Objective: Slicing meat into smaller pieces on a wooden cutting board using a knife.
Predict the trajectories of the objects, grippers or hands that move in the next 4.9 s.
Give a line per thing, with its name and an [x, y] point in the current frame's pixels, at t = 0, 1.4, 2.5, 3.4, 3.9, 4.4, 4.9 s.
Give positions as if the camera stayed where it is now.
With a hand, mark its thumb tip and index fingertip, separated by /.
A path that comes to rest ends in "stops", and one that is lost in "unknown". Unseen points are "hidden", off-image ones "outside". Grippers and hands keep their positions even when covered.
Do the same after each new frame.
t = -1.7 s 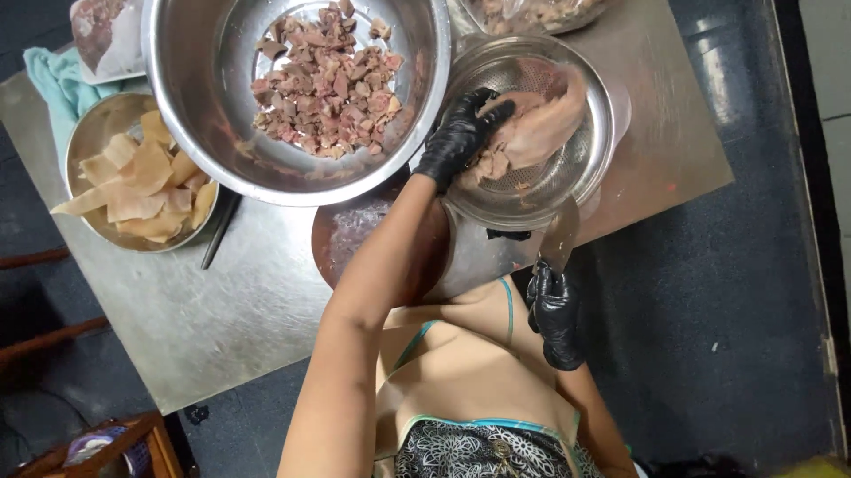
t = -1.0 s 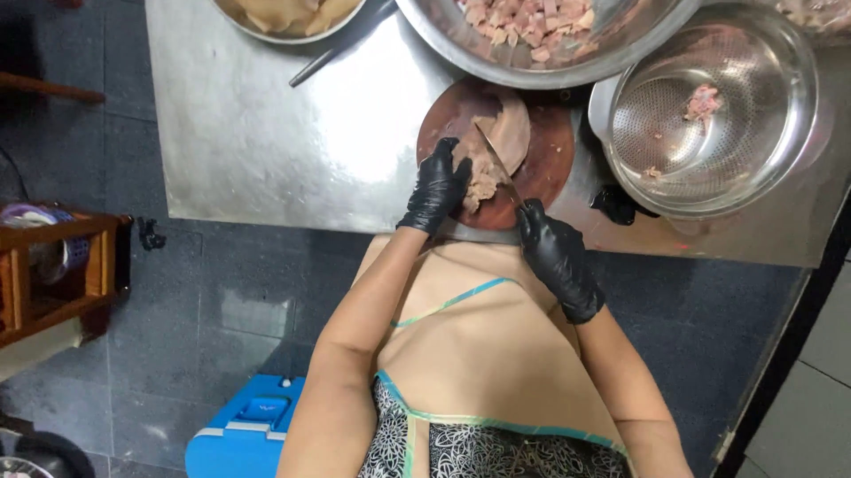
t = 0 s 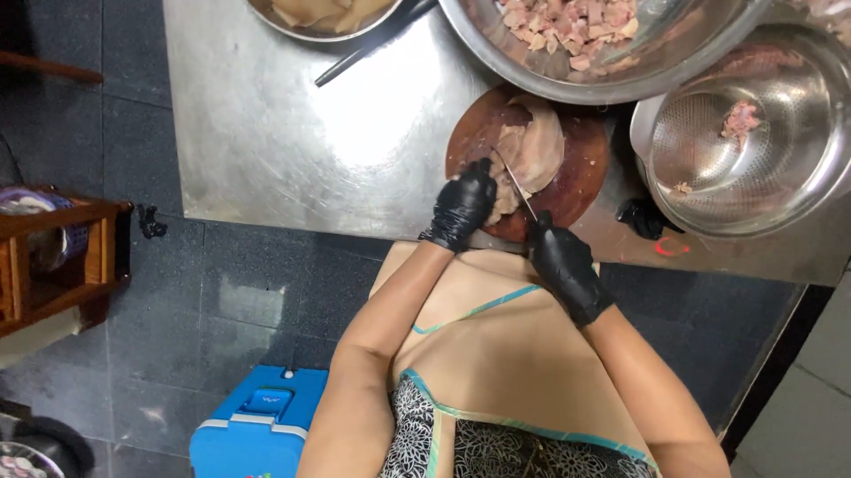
black-handled kitchen knife: [516, 186] [511, 173] [577, 206] [497, 169] [490, 166] [525, 158] [570, 169]
large tongue-shaped piece of meat: [528, 153] [531, 152] [502, 154] [503, 152] [507, 141] [490, 157] [501, 162]
left hand: [490, 181]/[489, 160] [512, 191]/[495, 177] [478, 184]/[467, 159] [468, 196]/[456, 161] [491, 185]/[473, 168] [488, 188]/[473, 171] [481, 202]/[474, 167]
right hand: [533, 241]/[541, 208] [534, 212]/[542, 190] [570, 225]/[580, 211] [514, 204]/[520, 187] [508, 207]/[517, 184] [537, 196]/[537, 184] [590, 187]/[594, 213]

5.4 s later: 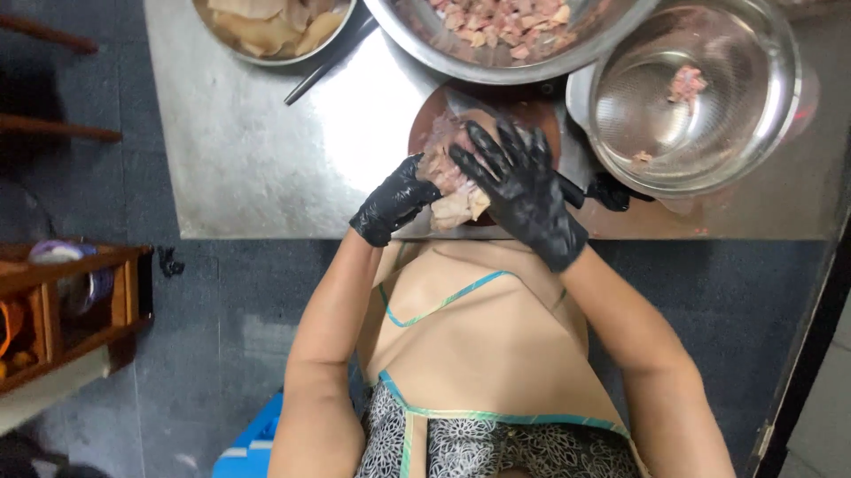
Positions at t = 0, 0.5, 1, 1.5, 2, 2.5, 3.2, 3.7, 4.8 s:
black-handled kitchen knife: [473, 109] [473, 109] [473, 109] [473, 109] [473, 109] [507, 139] [517, 153] [494, 139] [471, 186]
large tongue-shaped piece of meat: [452, 166] [519, 132] [453, 148] [480, 142] [474, 158] [465, 151] [470, 150] [482, 152] [457, 159]
left hand: [442, 180]/[444, 151] [474, 191]/[467, 132] [472, 172]/[453, 141] [492, 198]/[456, 129] [466, 159]/[459, 147] [463, 143]/[448, 150] [481, 144]/[470, 121] [488, 170]/[490, 154] [442, 178]/[424, 159]
right hand: [468, 192]/[454, 155] [483, 149]/[482, 142] [450, 179]/[473, 122] [486, 155]/[493, 130] [480, 160]/[488, 136] [529, 187]/[527, 157] [536, 219]/[537, 192] [511, 206]/[512, 174] [494, 247]/[487, 215]

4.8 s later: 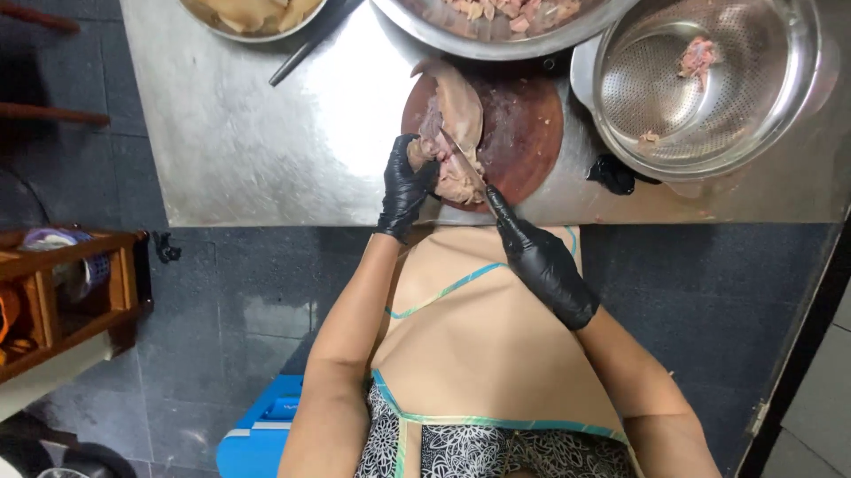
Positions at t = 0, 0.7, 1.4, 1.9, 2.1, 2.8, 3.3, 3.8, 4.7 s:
black-handled kitchen knife: [469, 165] hidden hidden hidden [551, 178] [527, 166] [510, 157] [478, 161] [435, 114]
large tongue-shaped piece of meat: [456, 135] [444, 128] [424, 113] [426, 127] [435, 136] [619, 90] [653, 66] stops
small brownish meat chunk: hidden hidden [468, 182] [425, 157] [429, 157] [456, 157] [455, 132] [457, 146] [447, 145]
left hand: [440, 156]/[420, 136] [449, 176]/[441, 168] [467, 183]/[447, 160] [439, 160]/[421, 130] [462, 127]/[411, 89] [656, 133]/[623, 38] [453, 155]/[434, 130] [456, 158]/[445, 130] [446, 159]/[441, 137]
right hand: [493, 230]/[486, 196] [470, 211]/[466, 205] [475, 210]/[465, 188] [540, 240]/[543, 212] [560, 225]/[557, 200] [567, 235]/[565, 220] [537, 220]/[540, 193] [498, 212]/[502, 197] [467, 175]/[468, 176]

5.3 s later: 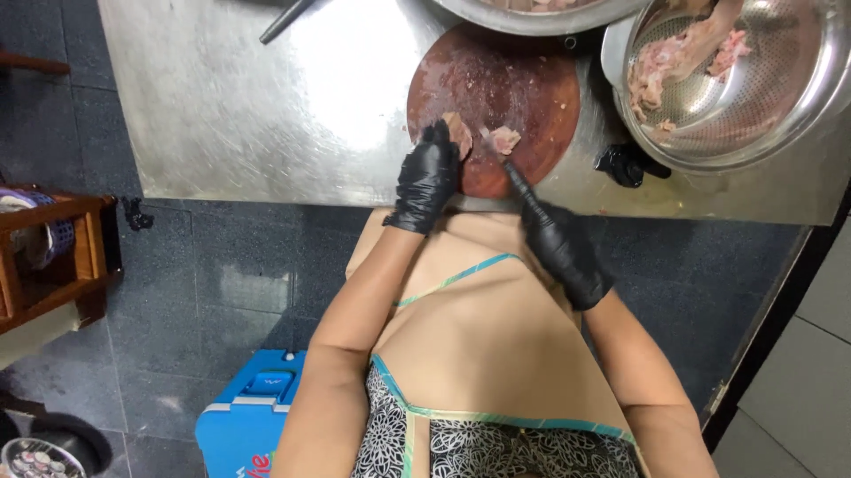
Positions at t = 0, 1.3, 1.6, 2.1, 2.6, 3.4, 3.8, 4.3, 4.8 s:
black-handled kitchen knife: [495, 149] [530, 159] [539, 147] [558, 153] [466, 150] [483, 146] [454, 151] [437, 140] [419, 124]
small brownish meat chunk: [456, 133] hidden [433, 135] [502, 132] [446, 125] [434, 133] [443, 131] [432, 129] [429, 123]
pink fatty meat chunk: [504, 139] [544, 100] stops
small pink meat slice: hidden hidden hidden hidden hidden [462, 112] [480, 87] stops
left hand: [451, 146]/[440, 122] [446, 117]/[439, 81] [454, 133]/[441, 121] [498, 140]/[487, 117] [446, 137]/[439, 123] [435, 138]/[433, 121] [438, 149]/[437, 148] [426, 144]/[424, 144] [424, 136]/[423, 137]
right hand: [519, 226]/[514, 205] [544, 215]/[541, 178] [552, 213]/[553, 180] [564, 219]/[568, 191] [493, 216]/[483, 184] [510, 212]/[513, 180] [487, 217]/[477, 184] [456, 183]/[453, 167] [451, 171]/[451, 168]

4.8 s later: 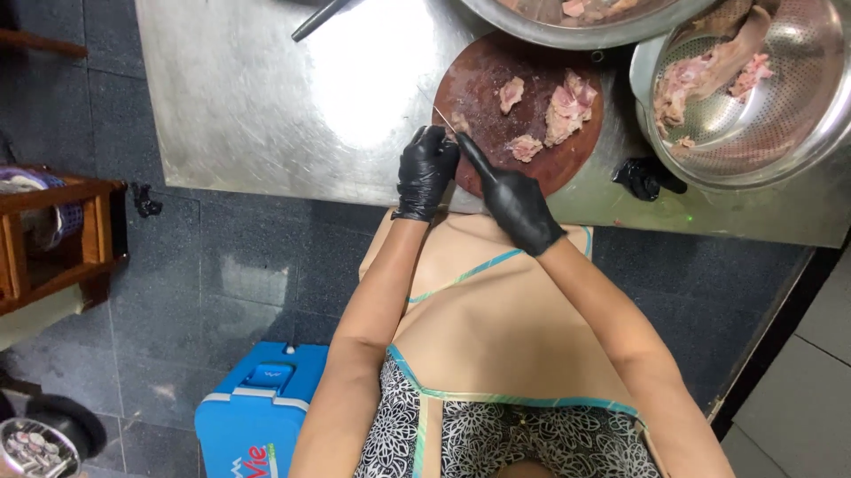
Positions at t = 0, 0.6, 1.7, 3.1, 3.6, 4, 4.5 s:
black-handled kitchen knife: [449, 127] [586, 154] [638, 159] [502, 150] [506, 143] [581, 177] [531, 164]
pink fatty meat chunk: [569, 108] [569, 108] [574, 106] [486, 118] [498, 120] [569, 108] [569, 108]
small pink meat strip: hidden hidden hidden hidden hidden [525, 114] [493, 135]
left hand: [449, 139]/[448, 139] [515, 122]/[519, 95] [580, 129]/[558, 91] [464, 118]/[459, 97] [497, 136]/[480, 90] [506, 106]/[487, 83] [486, 144]/[473, 118]
right hand: [478, 175]/[478, 172] [587, 207]/[595, 179] [629, 209]/[626, 193] [529, 211]/[524, 173] [522, 191]/[517, 148] [582, 233]/[591, 203] [546, 220]/[567, 191]

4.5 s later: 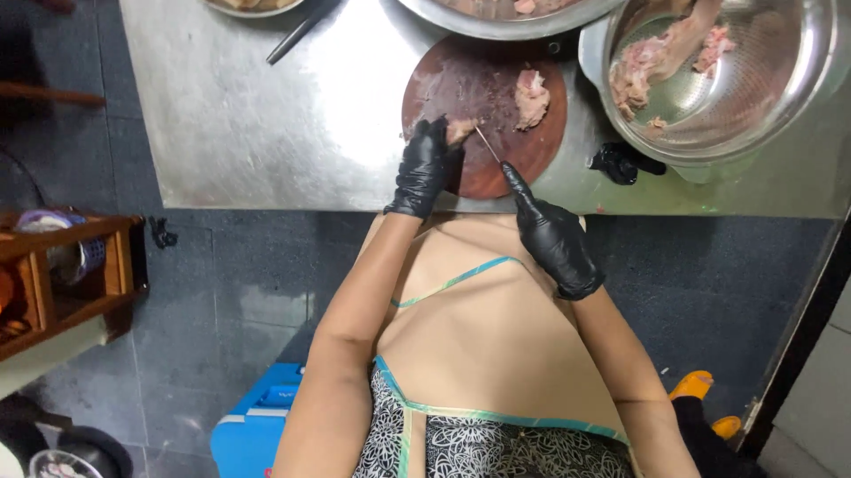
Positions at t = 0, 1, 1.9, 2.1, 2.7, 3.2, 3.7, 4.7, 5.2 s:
black-handled kitchen knife: [492, 150] [454, 131] [423, 103] [433, 119] [530, 128] [609, 146] [585, 139] [447, 91] [492, 135]
pink fatty meat chunk: [531, 98] [531, 98] [531, 98] [531, 98] [531, 98] [531, 98] [546, 95] [464, 128] [454, 131]
small pink meat strip: [460, 130] [435, 131] [466, 118] [466, 118] [487, 137] hidden hidden hidden hidden
left hand: [460, 142]/[446, 119] [437, 139]/[429, 123] [450, 147]/[445, 135] [441, 141]/[439, 139] [494, 131]/[475, 91] [525, 28]/outside [543, 109]/[530, 83] [465, 140]/[461, 122] [454, 139]/[442, 128]
right hand: [513, 204]/[531, 173] [495, 184]/[480, 147] [458, 162]/[448, 124] [474, 168]/[460, 135] [541, 182]/[546, 142] [598, 197]/[628, 159] [581, 196]/[588, 171] [482, 157]/[470, 109] [511, 199]/[507, 160]

